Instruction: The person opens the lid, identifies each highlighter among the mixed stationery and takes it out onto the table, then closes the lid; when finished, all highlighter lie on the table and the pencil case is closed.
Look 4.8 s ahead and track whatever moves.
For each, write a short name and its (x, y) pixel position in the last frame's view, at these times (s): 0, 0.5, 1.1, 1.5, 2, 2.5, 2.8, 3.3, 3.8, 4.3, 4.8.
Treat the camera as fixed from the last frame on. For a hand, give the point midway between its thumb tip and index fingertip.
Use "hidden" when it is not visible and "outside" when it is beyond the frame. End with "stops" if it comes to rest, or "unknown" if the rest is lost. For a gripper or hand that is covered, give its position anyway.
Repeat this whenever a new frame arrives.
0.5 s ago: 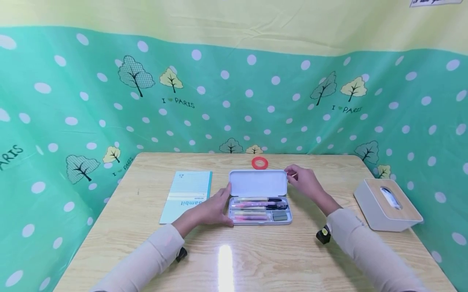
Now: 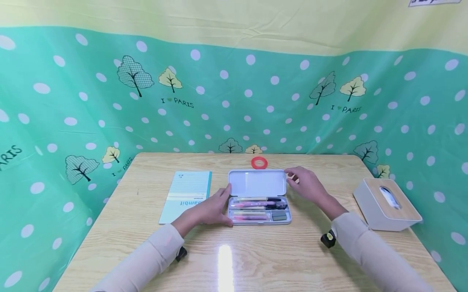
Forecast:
pink highlighter: (250, 204) (250, 204) (250, 204) (250, 204) (250, 204) (250, 204) (256, 202) (273, 193) (300, 185) (309, 185) (308, 190)
right hand: (284, 177) (271, 194) (260, 203) (259, 205) (259, 206) (261, 206) (266, 203) (285, 194) (308, 188) (320, 188) (320, 191)

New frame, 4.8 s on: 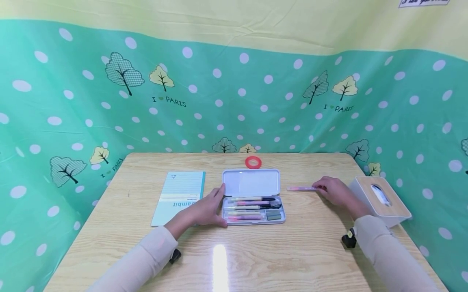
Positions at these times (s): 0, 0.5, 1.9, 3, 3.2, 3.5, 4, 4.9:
pink highlighter: (248, 203) (248, 203) (248, 203) (248, 203) (248, 203) (248, 204) (252, 203) (272, 195)
right hand: (314, 190) (314, 191) (284, 191) (259, 205) (260, 205) (260, 206) (262, 203) (278, 195)

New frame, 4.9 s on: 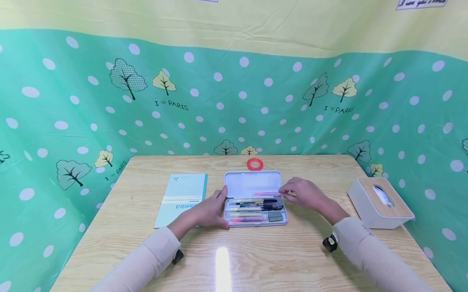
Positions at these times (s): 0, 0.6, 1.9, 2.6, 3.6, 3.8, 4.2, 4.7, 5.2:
pink highlighter: (271, 194) (288, 189) (305, 194) (306, 194) hidden hidden (305, 194) stops
right hand: (279, 196) (298, 192) (316, 196) (315, 194) (283, 192) (276, 194) (261, 199) (256, 202) (256, 203)

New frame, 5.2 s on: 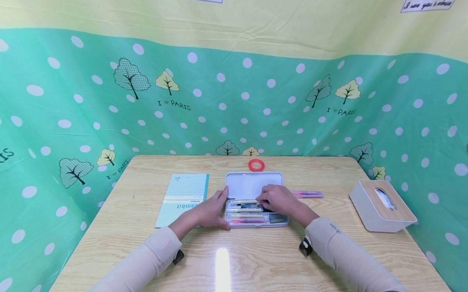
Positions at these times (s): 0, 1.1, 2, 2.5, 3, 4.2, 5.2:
pale yellow highlighter: (248, 201) (264, 196) (295, 193) (304, 196) (308, 199) stops
right hand: (257, 204) (277, 199) (307, 197) (316, 200) (319, 200) (311, 198) (270, 203)

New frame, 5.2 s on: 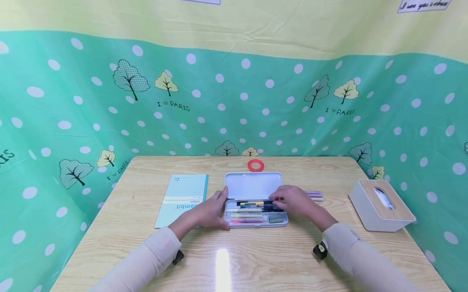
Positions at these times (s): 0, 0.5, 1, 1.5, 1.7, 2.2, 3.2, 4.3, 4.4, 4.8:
pale yellow highlighter: (246, 210) (246, 210) (246, 210) (245, 209) (246, 208) (258, 203) (290, 197) (305, 201) stops
right hand: (270, 203) (255, 210) (254, 212) (255, 211) (257, 209) (271, 204) (302, 198) (319, 203) stops

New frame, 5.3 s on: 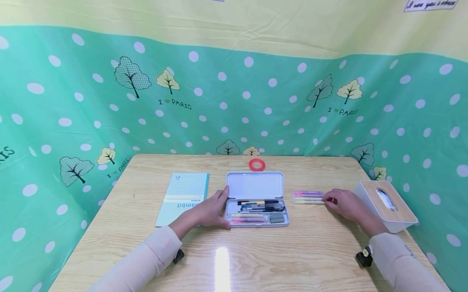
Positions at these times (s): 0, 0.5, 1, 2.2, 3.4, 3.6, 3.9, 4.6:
pink highlighter: (248, 219) (248, 219) (248, 219) (248, 219) (248, 218) (251, 216) (257, 212) (276, 203)
right hand: (323, 204) (316, 202) (299, 207) (259, 221) (259, 219) (262, 218) (268, 214) (290, 207)

